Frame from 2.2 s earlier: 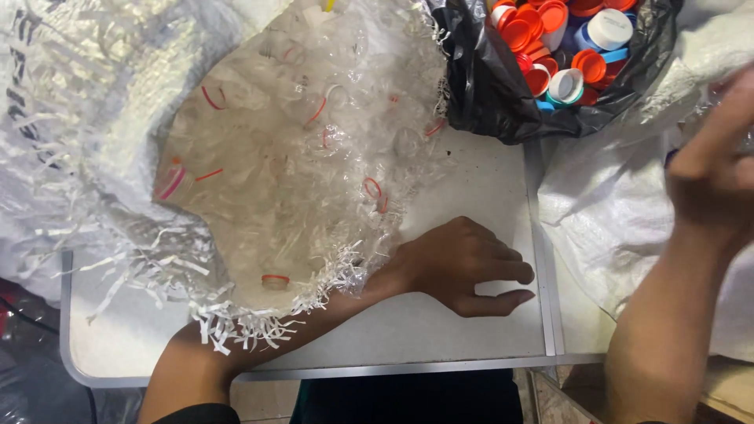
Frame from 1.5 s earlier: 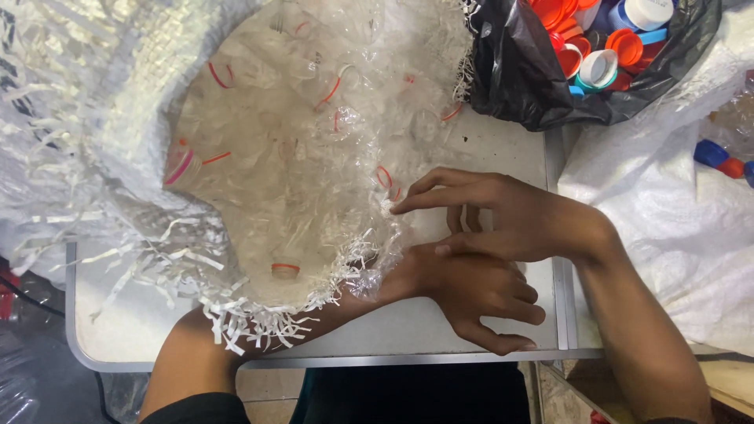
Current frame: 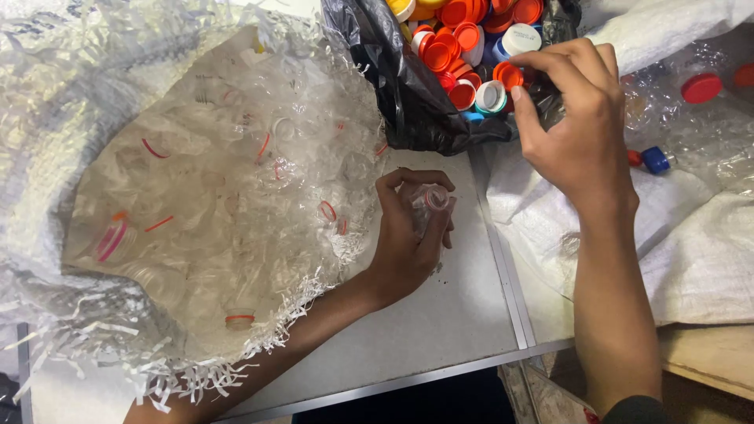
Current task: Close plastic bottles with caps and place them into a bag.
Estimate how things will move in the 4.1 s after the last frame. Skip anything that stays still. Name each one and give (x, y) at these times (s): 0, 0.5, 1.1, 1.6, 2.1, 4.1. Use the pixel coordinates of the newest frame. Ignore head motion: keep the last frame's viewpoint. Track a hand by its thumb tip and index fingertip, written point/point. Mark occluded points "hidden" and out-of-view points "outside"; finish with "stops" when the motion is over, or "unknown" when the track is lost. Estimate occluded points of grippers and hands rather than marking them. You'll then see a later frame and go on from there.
small clear plastic bottle: (429, 208) (430, 204) (413, 203) (412, 206) (418, 197) hidden
orange bottle cap: (508, 77) (518, 84) (428, 183) (430, 187) (441, 177) hidden
left hand: (449, 205)/(428, 179) (452, 207)/(434, 181) (439, 199)/(431, 179) (438, 201)/(425, 175) (427, 201)/(419, 170) (477, 303)/(481, 291)
right hand: (522, 90)/(518, 71) (529, 90)/(523, 77) (441, 206)/(435, 178) (440, 207)/(424, 172) (457, 188)/(437, 159) unknown

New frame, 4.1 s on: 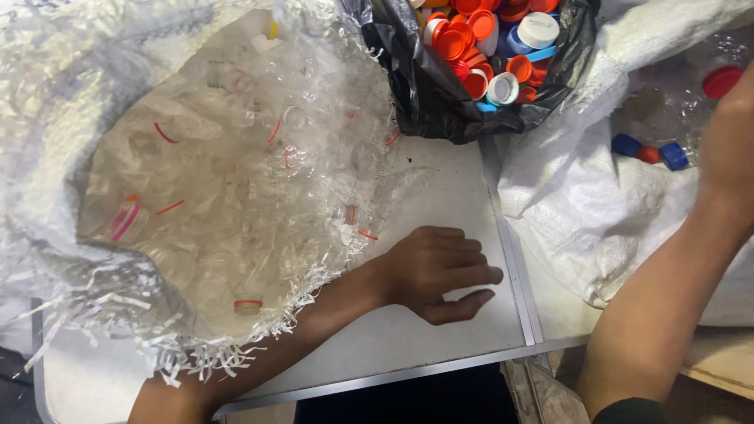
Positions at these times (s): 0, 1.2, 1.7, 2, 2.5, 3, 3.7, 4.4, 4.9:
clear bottle with orange ring: (394, 203) (420, 168) (453, 173) (454, 171) (436, 166) (440, 173) (448, 189) (439, 175) (444, 181)
orange bottle cap: (520, 68) (520, 68) (520, 68) (542, 62) (466, 143) (473, 151) (471, 152) (470, 153) (480, 161)
left hand: (488, 288)/(492, 276) (424, 187)/(407, 143) (465, 195)/(439, 155) (468, 194)/(440, 153) (445, 181)/(419, 136) (452, 190)/(433, 141) (465, 205)/(448, 157) (451, 191)/(430, 143) (462, 201)/(434, 150)

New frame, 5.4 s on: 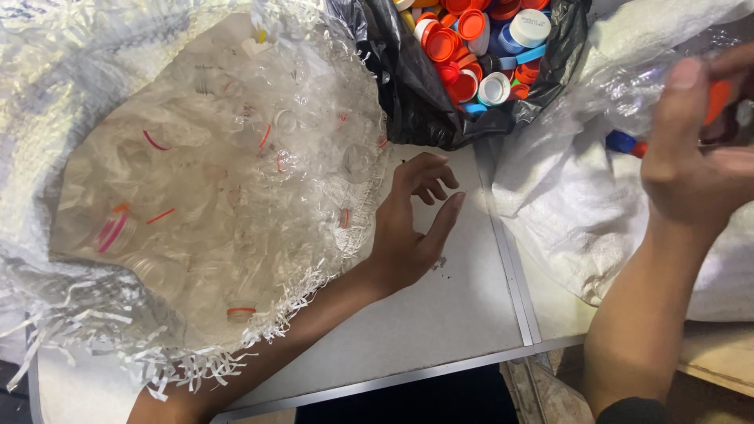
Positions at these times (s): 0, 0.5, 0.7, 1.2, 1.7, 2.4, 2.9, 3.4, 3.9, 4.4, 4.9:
clear bottle with white ring: hidden hidden hidden hidden hidden (349, 163) (390, 160) (435, 185) (440, 177) (438, 169) (448, 179)
white cap with blue top: (494, 88) (494, 88) (494, 88) (494, 88) (494, 88) (494, 88) (494, 88) (494, 88) (498, 90) (449, 119) (462, 131)
left hand: (464, 202)/(442, 157) (455, 198)/(450, 172) (453, 199)/(452, 173) (454, 214)/(456, 196) (482, 336)/(494, 319) (451, 273)/(416, 254) (383, 177)/(356, 145) (461, 209)/(399, 142) (463, 209)/(413, 137) (466, 210)/(410, 130) (457, 225)/(424, 143)
right hand: (683, 107)/(693, 92) (739, 51)/(743, 40) (740, 76)/(709, 75) (678, 57)/(673, 77) (356, 212)/(345, 180) (420, 166)/(434, 158) (434, 191)/(442, 172) (496, 89)/(518, 61) (493, 101)/(500, 79) (465, 123)/(467, 107) (468, 141)/(467, 126)

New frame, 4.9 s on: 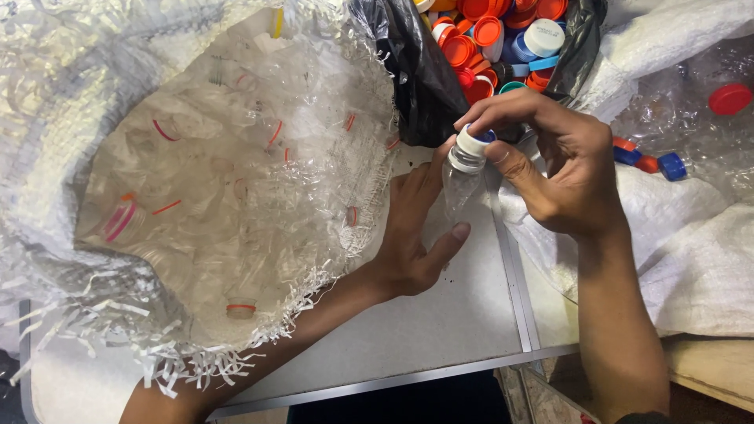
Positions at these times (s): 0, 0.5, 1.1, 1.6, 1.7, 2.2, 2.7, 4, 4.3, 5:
clear bottle with white ring: (459, 186) (463, 192) (464, 185) (466, 186) (467, 185) (466, 184) (462, 181) (447, 172) stops
white cap with blue top: (476, 139) (485, 138) (514, 54) (514, 54) (514, 54) (514, 54) (514, 54) hidden hidden hidden
teal bottle cap: (511, 88) (511, 88) (511, 88) (511, 88) (511, 88) (500, 97) (492, 134) (542, 17) (534, 30) (534, 30)
left hand: (467, 232)/(437, 149) (466, 240)/(449, 159) (468, 232)/(452, 151) (471, 232)/(453, 151) (471, 233)/(450, 156) (471, 232)/(453, 150) (470, 231)/(451, 149) (460, 213)/(433, 146) (462, 216)/(438, 146) (464, 217)/(440, 146)
right hand: (483, 149)/(483, 135) (488, 147)/(490, 134) (541, 93)/(557, 65) (530, 95)/(551, 83) (530, 94)/(548, 81) (514, 118)/(527, 98) (507, 132)/(511, 103) (548, 77)/(555, 20) (519, 95)/(524, 74) (536, 91)/(551, 80)

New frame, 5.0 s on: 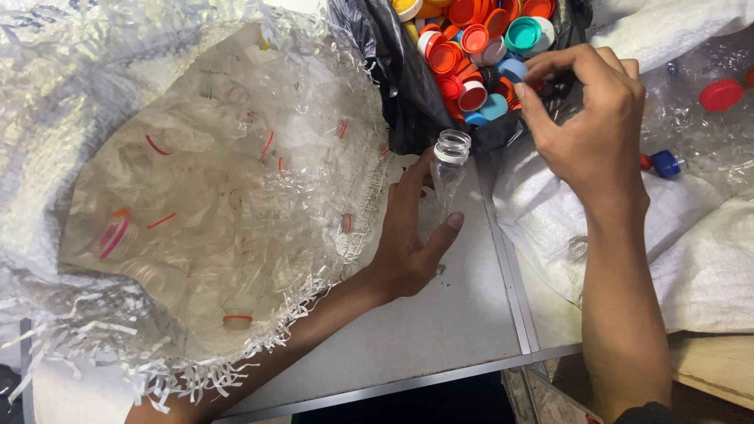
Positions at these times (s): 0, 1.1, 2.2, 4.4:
clear bottle with white ring: (448, 177) (460, 194) (473, 221) hidden
grey-blue bottle cap: (512, 71) (475, 153) (513, 180) hidden
left hand: (460, 220)/(435, 149) (467, 232)/(447, 155) (485, 253)/(473, 180) (493, 294)/(507, 269)
right hand: (529, 91)/(543, 80) (479, 169)/(467, 139) (485, 167)/(508, 174) (620, 105)/(616, 91)

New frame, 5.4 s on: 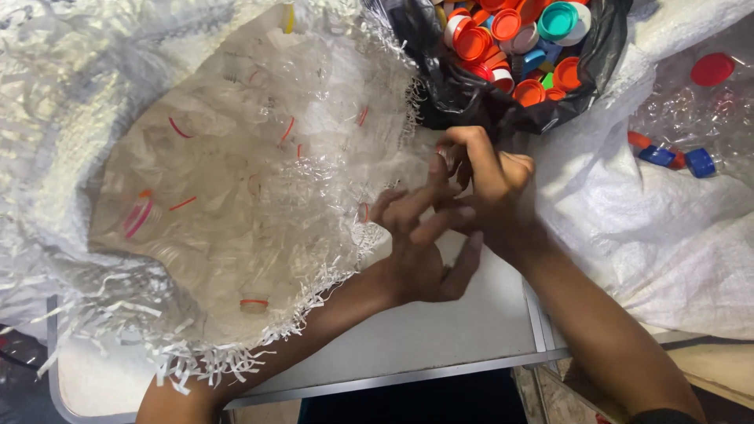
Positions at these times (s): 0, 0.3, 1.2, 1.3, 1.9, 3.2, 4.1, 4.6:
clear bottle with orange ring: (430, 168) (458, 194) (472, 184) (472, 184) (476, 184) (456, 191) (452, 188) (447, 188)
orange bottle cap: (569, 73) (569, 73) (573, 70) (569, 66) (550, 72) (489, 164) (498, 159) (492, 157)
left hand: (482, 242)/(473, 217) (469, 225)/(447, 191) (477, 206)/(472, 163) (476, 207)/(472, 163) (480, 206)/(477, 163) (462, 194)/(469, 169) (472, 191)/(466, 164) (471, 190)/(459, 163)
right hand: (433, 158)/(448, 147) (475, 162)/(496, 173) (583, 103)/(583, 87) (584, 95)/(584, 81) (563, 89)/(564, 87) (504, 179)/(489, 148) (503, 170)/(496, 147) (491, 165)/(500, 149)

